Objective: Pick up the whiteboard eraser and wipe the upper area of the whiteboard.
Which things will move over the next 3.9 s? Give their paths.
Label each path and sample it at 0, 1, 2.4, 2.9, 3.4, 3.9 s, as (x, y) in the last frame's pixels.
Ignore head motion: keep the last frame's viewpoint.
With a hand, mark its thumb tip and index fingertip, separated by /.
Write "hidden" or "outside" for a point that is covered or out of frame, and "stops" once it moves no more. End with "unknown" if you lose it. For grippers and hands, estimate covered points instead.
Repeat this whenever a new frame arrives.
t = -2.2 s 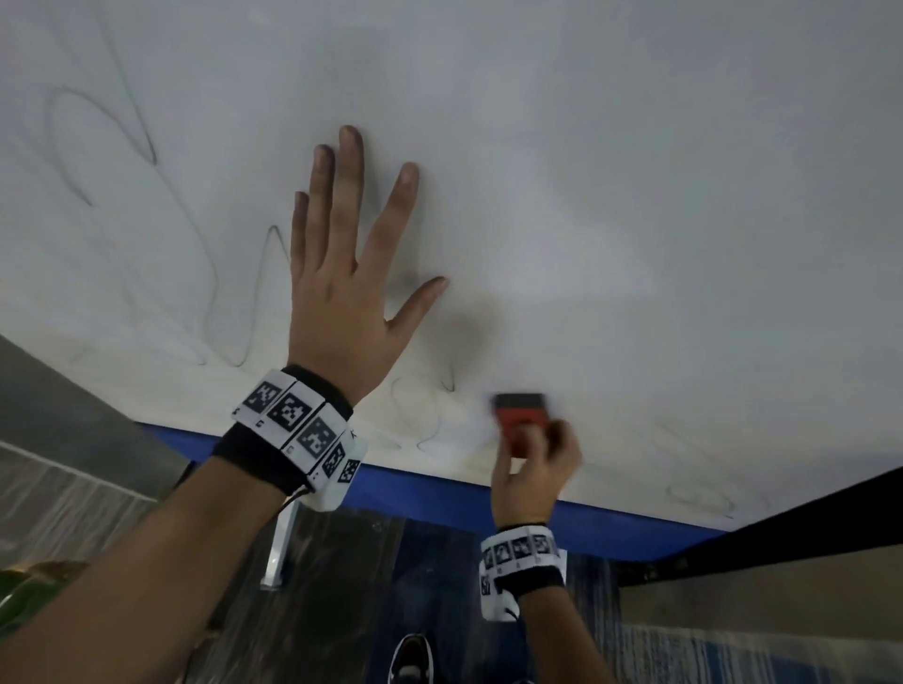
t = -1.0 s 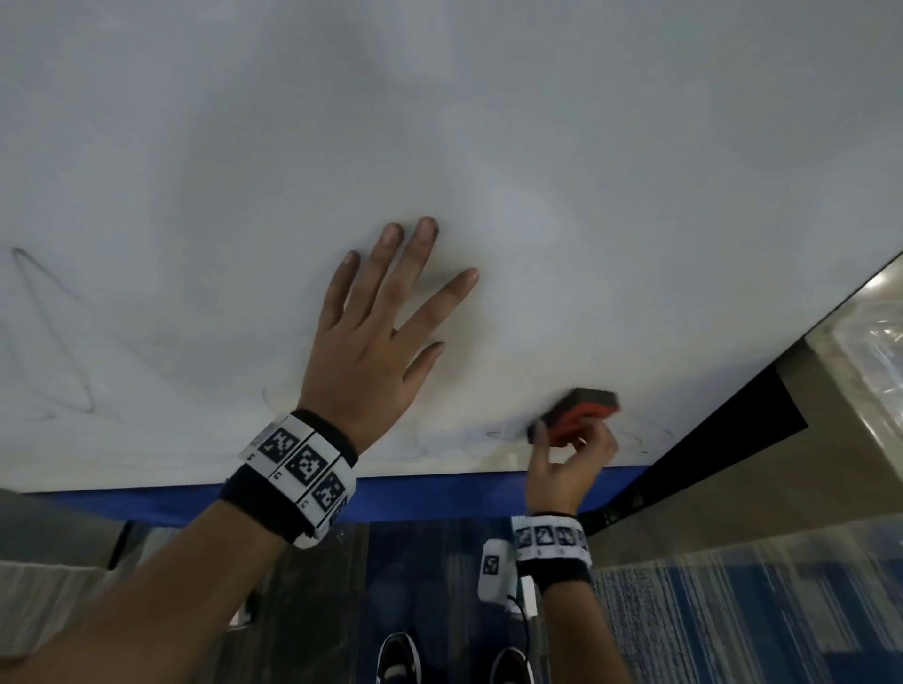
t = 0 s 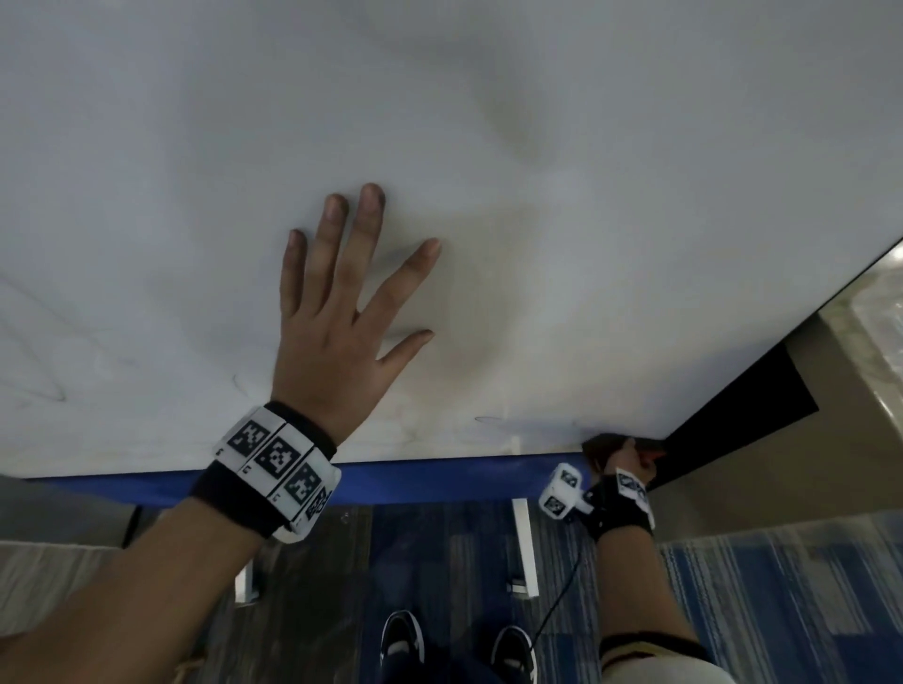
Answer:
red whiteboard eraser: (624, 451) (555, 453) (490, 454) (477, 456) (450, 451) (412, 451)
left hand: (425, 317)/(412, 236) (425, 317)/(412, 238) (387, 337)/(411, 255) (305, 301)/(257, 223) (300, 304)/(259, 231) (227, 297)/(180, 215)
right hand: (635, 443)/(643, 455) (542, 445)/(567, 451) (484, 445)/(506, 459) (470, 445)/(490, 458) (443, 436)/(466, 450) (390, 440)/(421, 452)

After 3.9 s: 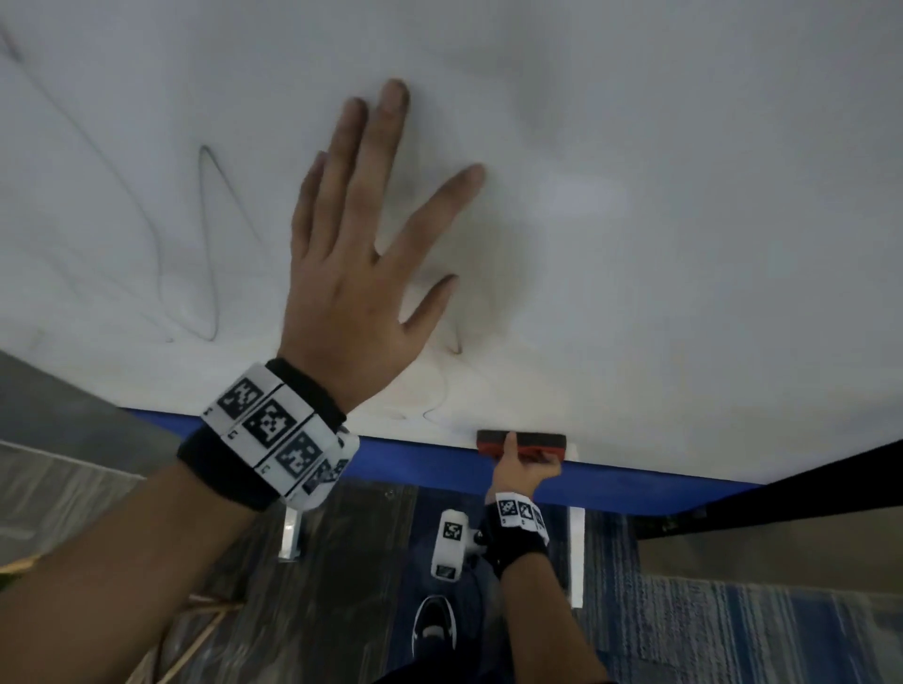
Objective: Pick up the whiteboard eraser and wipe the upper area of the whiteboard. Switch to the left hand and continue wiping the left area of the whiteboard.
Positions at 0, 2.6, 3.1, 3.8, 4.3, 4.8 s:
red whiteboard eraser: (521, 446) (462, 437) (400, 390) hidden hidden hidden
left hand: (449, 262)/(445, 168) (385, 237)/(355, 147) (341, 245)/(360, 149) unknown
right hand: (500, 430)/(528, 447) (446, 434)/(477, 439) (388, 384)/(404, 387) unknown

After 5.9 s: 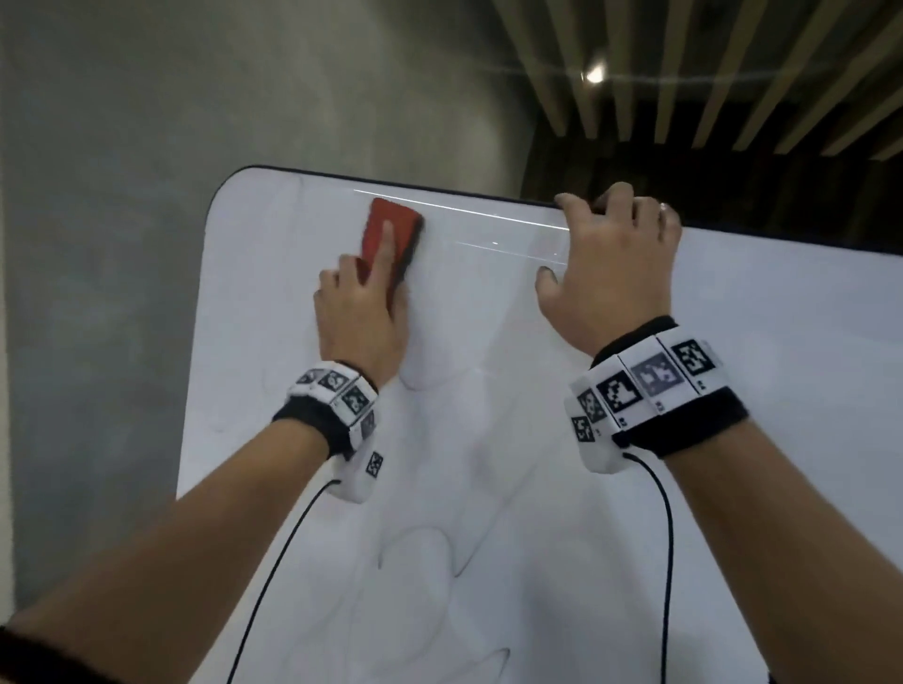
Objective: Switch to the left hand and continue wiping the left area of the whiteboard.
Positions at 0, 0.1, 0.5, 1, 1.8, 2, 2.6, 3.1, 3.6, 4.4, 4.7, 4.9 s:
red whiteboard eraser: (388, 248) (469, 304) (430, 294) (363, 223) (332, 250) (229, 270) (216, 335) (297, 342) (351, 348) (358, 333) (462, 366) (440, 350)
left hand: (397, 283)/(381, 227) (454, 337)/(466, 283) (419, 330)/(424, 278) (381, 243)/(349, 192) (336, 269)/(310, 221) (255, 281)/(216, 256) (240, 344)/(204, 318) (312, 360)/(280, 320) (354, 376)/(333, 330) (376, 354)/(352, 315) (466, 399)/(454, 349) (454, 377)/(429, 330)
right hand: (547, 269)/(570, 204) (544, 250)/(569, 203) (548, 245)/(576, 206) (440, 259)/(450, 192) (422, 258)/(445, 184) (422, 259)/(443, 184) (421, 266)/(444, 195) (421, 268)/(442, 196) (431, 273)/(442, 203) (561, 341)/(588, 252) (579, 356)/(605, 269) (603, 362)/(640, 272)

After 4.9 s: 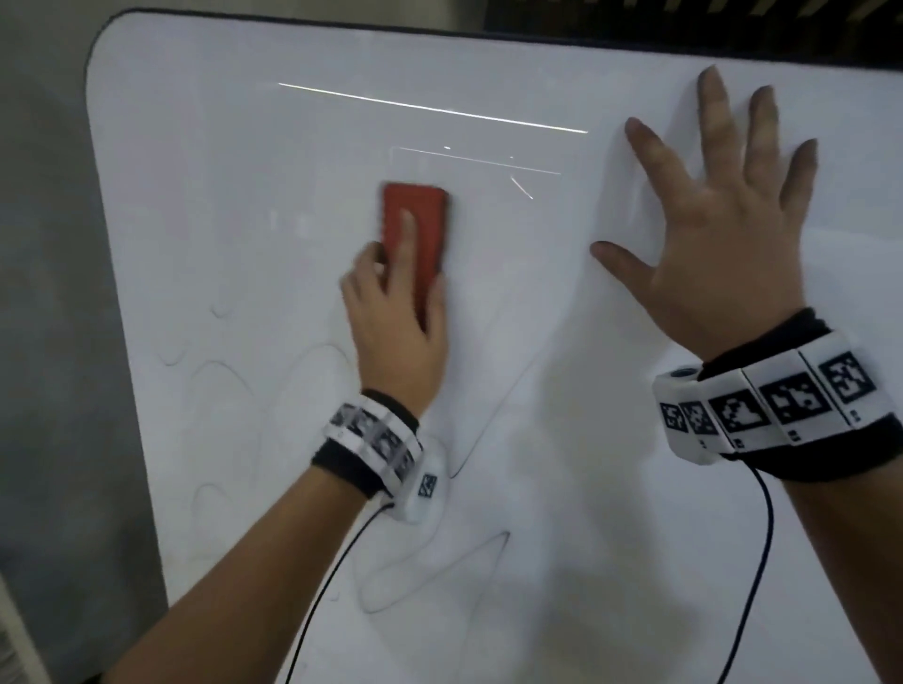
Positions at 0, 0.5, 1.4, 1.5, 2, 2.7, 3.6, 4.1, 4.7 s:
red whiteboard eraser: (413, 247) (510, 296) (585, 395) (498, 301) (485, 342) (480, 454) (307, 352) (218, 323) (164, 298)
left hand: (433, 276)/(399, 223) (501, 329)/(499, 274) (572, 422)/(592, 382) (504, 343)/(497, 291) (482, 380)/(476, 331) (465, 467)/(473, 432) (332, 371)/(293, 332) (243, 339)/(203, 308) (184, 318)/(139, 286)
right hand: (603, 241)/(651, 125) (608, 236)/(653, 130) (664, 247)/(677, 161) (665, 249)/(678, 163) (652, 251)/(676, 164) (528, 306)/(525, 241) (491, 284)/(488, 216) (411, 299)/(401, 242) (338, 324)/(319, 266)

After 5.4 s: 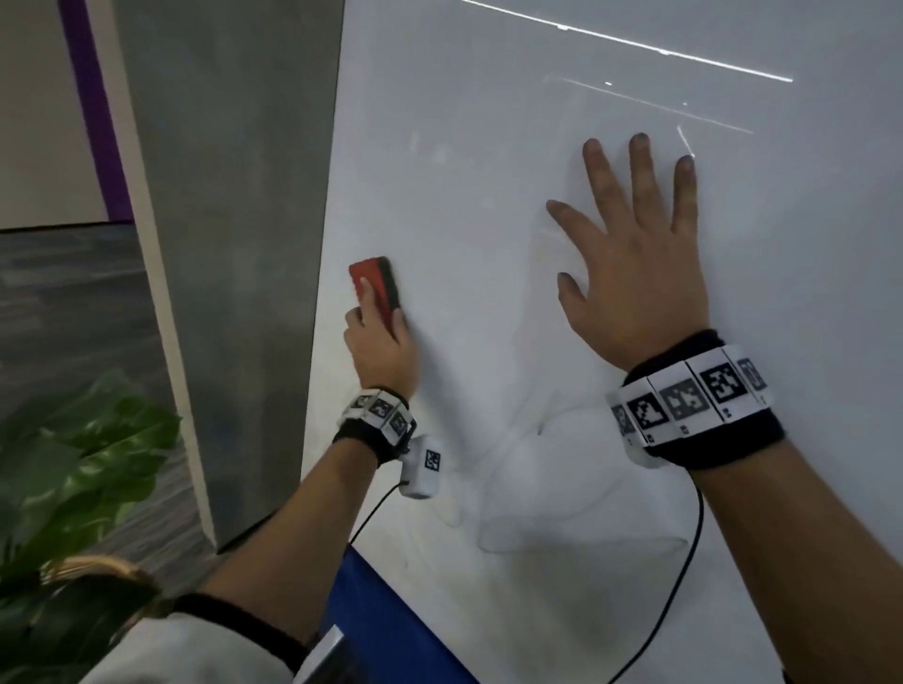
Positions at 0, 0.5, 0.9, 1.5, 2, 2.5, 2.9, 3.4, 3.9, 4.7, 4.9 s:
red whiteboard eraser: (377, 296) (424, 332) (409, 346) (546, 398) (598, 433) (625, 545) (636, 499) (596, 439) (617, 540) (587, 656) (617, 673)
left hand: (394, 313)/(361, 283) (436, 347)/(409, 312) (420, 356)/(387, 330) (547, 424)/(525, 375) (605, 463)/(585, 412) (622, 566)/(629, 527) (628, 525)/(631, 486) (619, 464)/(581, 412) (640, 572)/(602, 523) (609, 670)/(572, 649) outside/(599, 663)
right hand: (568, 270)/(567, 198) (575, 338)/(564, 268) (585, 342)/(574, 287) (684, 335)/(684, 270) (753, 382)/(772, 307) (822, 450)/(837, 381) (845, 486)/(855, 415) (846, 502)/(854, 427) (843, 504)/(842, 432) (846, 611)/(828, 540) (849, 619)/(830, 546)

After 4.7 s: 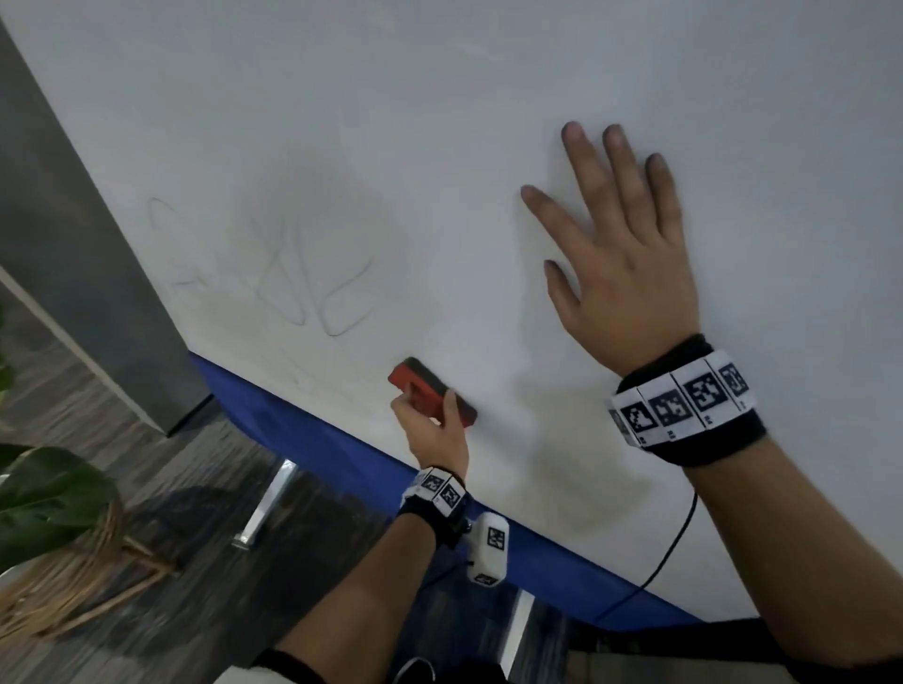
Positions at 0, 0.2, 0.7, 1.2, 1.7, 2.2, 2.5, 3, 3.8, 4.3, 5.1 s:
red whiteboard eraser: (432, 392) (459, 398) (408, 421) (372, 349) (385, 309) (353, 276) (368, 287) (311, 231) (290, 296) (320, 389) (237, 274)
left hand: (449, 397)/(419, 391) (477, 404)/(445, 396) (417, 419)/(392, 419) (385, 357)/(357, 353) (408, 317)/(370, 301) (379, 294)/(345, 270) (383, 305)/(349, 278) (334, 254)/(300, 223) (299, 295)/(272, 287) (316, 376)/(306, 386) (243, 280)/(222, 278)
right hand: (568, 251)/(541, 180) (570, 257)/(545, 188) (553, 291)/(533, 237) (519, 290)/(513, 227) (449, 298)/(434, 249) (460, 272)/(431, 208) (447, 281)/(426, 211) (445, 281)/(421, 211) (407, 268)/(383, 199) (380, 269)/(366, 205) (364, 266)/(343, 205)

